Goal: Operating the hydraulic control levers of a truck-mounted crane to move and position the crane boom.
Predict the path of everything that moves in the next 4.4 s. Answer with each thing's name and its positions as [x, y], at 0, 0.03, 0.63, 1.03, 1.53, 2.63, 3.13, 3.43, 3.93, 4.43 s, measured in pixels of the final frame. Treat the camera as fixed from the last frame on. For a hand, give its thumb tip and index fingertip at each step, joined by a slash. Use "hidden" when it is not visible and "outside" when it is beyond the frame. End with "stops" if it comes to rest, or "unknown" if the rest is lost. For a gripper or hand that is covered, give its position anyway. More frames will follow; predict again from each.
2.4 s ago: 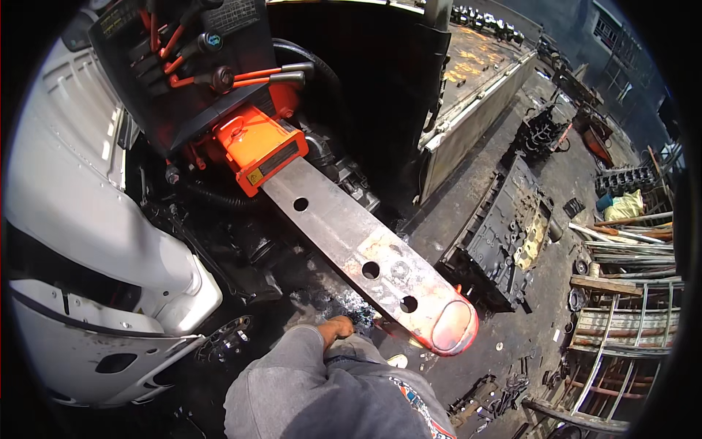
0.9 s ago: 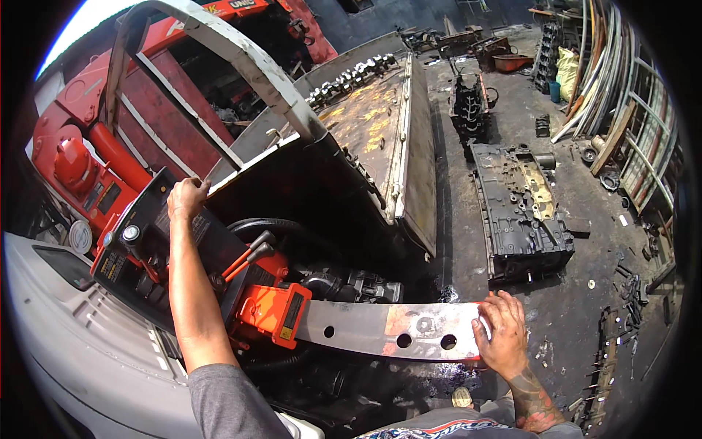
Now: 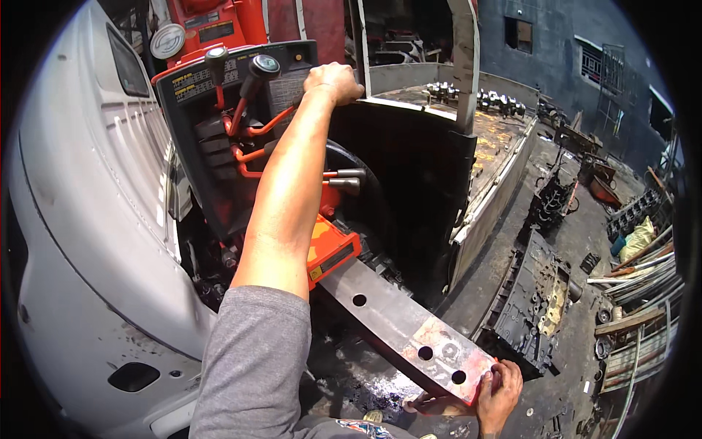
orange control lever with green-marked black knob: [287, 113] [286, 113] [269, 118] [268, 117] [263, 120] [261, 119] [260, 117] [264, 120] stops
left hand: [358, 88]/[344, 86] [359, 88]/[345, 85] [350, 87]/[339, 81] [347, 86]/[338, 82] stops

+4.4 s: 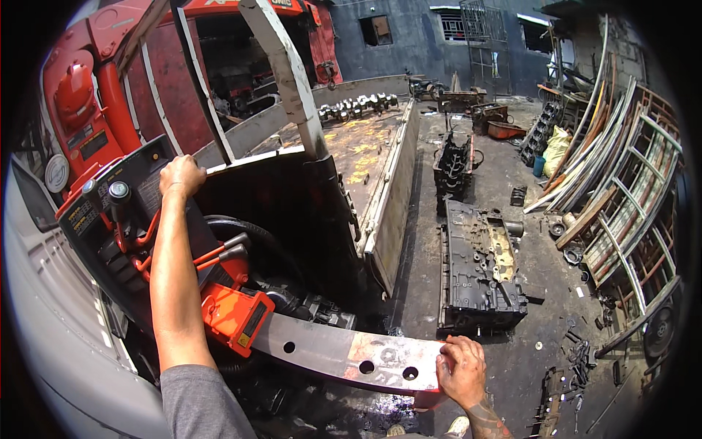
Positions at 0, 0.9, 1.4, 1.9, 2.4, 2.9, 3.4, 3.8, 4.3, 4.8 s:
orange control lever with pale-capped black knob: [120, 206] [120, 206] [120, 206] [120, 206] [120, 206] [122, 195] [105, 214] stops
right hand: [438, 361]/[444, 351] [439, 361]/[444, 351] [444, 361]/[448, 352] [446, 360]/[450, 351] [436, 358]/[444, 345] [431, 353]/[442, 336] [431, 348]/[442, 334] [433, 346]/[443, 328] stops

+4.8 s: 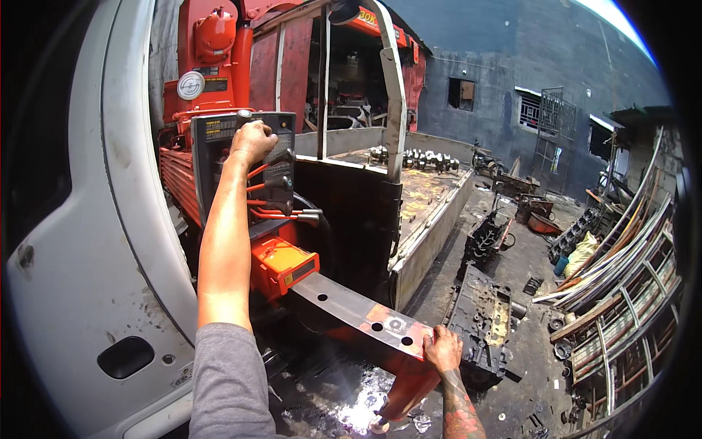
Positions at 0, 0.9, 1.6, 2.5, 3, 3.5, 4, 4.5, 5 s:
orange control lever with pale-capped black knob: [258, 137] [255, 138] [240, 141] [237, 142] [226, 135] [229, 135] [241, 136] [246, 138] [247, 139]
left hand: [273, 137]/[269, 132] [271, 136]/[266, 135] [252, 133]/[244, 138] [247, 135]/[237, 141] [231, 126]/[224, 134] [234, 127]/[227, 134] [249, 132]/[243, 138] [256, 133]/[249, 140] [257, 136]/[250, 142]
right hand: [425, 339]/[437, 330] [423, 339]/[432, 335] [409, 351]/[424, 332] [403, 367]/[416, 334] [399, 367]/[411, 333] [401, 368]/[411, 334] [404, 369]/[413, 336] stops

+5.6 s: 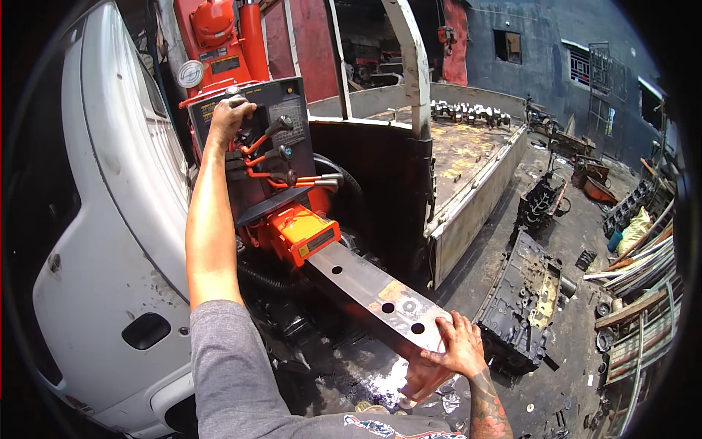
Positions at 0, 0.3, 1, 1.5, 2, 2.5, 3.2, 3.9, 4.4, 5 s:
orange control lever with pale-capped black knob: [238, 114] [240, 114] [259, 110] stops
orange control lever with blue-marked black knob: [273, 155] [273, 155] [273, 155] [273, 155] [273, 155] [273, 155] [273, 155] [273, 155] [290, 148] [296, 141]
short orange lever with plain black knob: [281, 177] [281, 177] [284, 179] [263, 190] [266, 189] [267, 188] [267, 189] [282, 176] hidden hidden
left hand: [253, 108]/[247, 113] [256, 107]/[254, 107] [302, 189]/[295, 188] [279, 197]/[273, 199] [285, 198]/[277, 198] [288, 195]/[281, 196] [284, 194]/[278, 193] [326, 186]/[321, 185] [319, 146]/[313, 144] [325, 132]/[319, 131]
right hand: [421, 356]/[441, 319] [423, 356]/[442, 320] [415, 355]/[434, 322] [413, 353]/[433, 322] [415, 352]/[434, 320] [414, 353]/[432, 321] [414, 350]/[432, 319] [421, 352]/[439, 323] [428, 344]/[437, 330] [452, 337]/[455, 328]

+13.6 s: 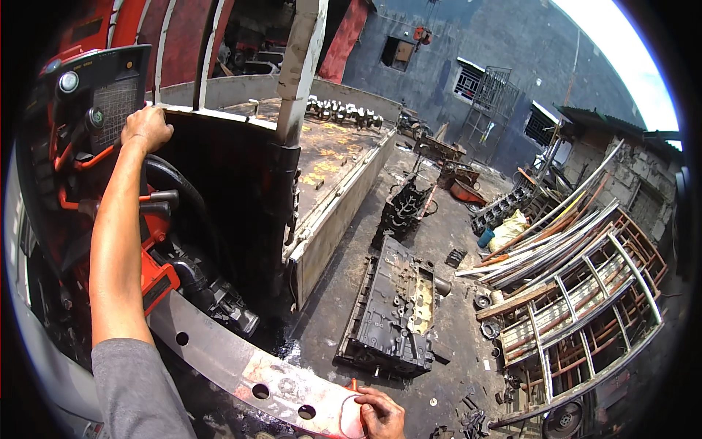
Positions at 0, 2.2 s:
orange control lever with blue-marked black knob: [124, 140] [157, 115]
right hand: [363, 408]/[357, 401] outside

